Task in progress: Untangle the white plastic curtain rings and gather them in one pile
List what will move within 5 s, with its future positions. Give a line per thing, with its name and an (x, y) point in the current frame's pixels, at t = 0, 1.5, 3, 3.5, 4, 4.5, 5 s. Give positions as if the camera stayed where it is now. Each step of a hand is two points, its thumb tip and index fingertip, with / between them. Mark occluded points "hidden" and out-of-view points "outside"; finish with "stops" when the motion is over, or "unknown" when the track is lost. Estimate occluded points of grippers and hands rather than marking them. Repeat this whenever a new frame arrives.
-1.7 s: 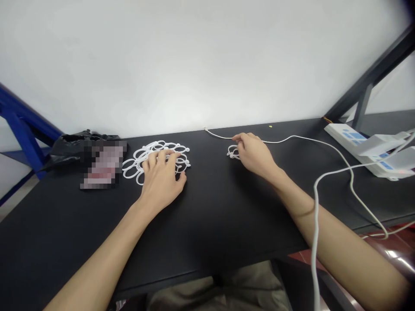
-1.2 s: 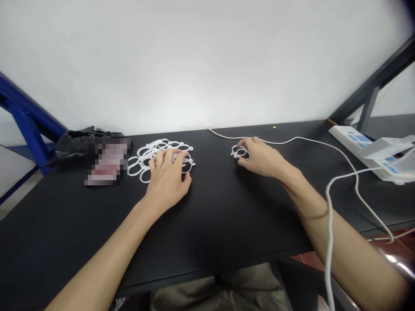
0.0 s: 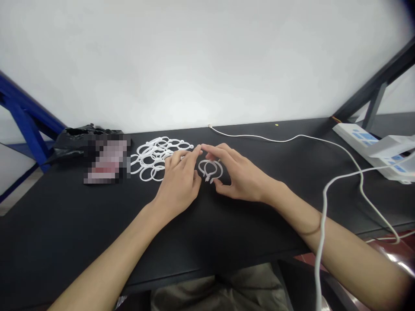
white plastic curtain ring: (209, 168) (215, 165) (201, 168) (191, 168) hidden hidden hidden
white plastic curtain ring: (213, 171) (203, 182) (204, 184) stops
left hand: (196, 170)/(205, 151) (208, 177)/(207, 171) (205, 168)/(203, 156) (195, 168)/(193, 158) (160, 161)/(151, 156) (159, 162)/(152, 155) (165, 162)/(164, 157)
right hand: (220, 178)/(200, 147) (212, 161)/(226, 163) (214, 164)/(208, 165) (211, 167)/(204, 152) (206, 180)/(202, 169) (204, 186)/(200, 173) (205, 192)/(203, 177)

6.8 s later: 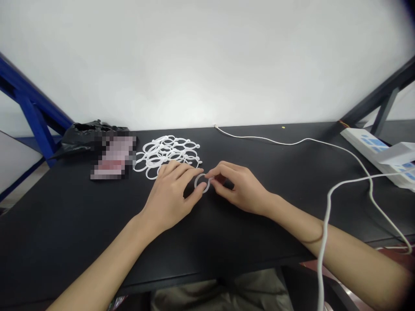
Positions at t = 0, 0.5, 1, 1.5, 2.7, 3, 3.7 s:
left hand: (202, 182)/(203, 174) (204, 187)/(202, 172) (204, 187)/(201, 174) (206, 185)/(202, 172) (130, 142)/(122, 135) unknown
right hand: (213, 183)/(207, 181) (213, 181)/(207, 177) (214, 179)/(206, 178) (214, 177)/(206, 177) (212, 178)/(207, 169) stops

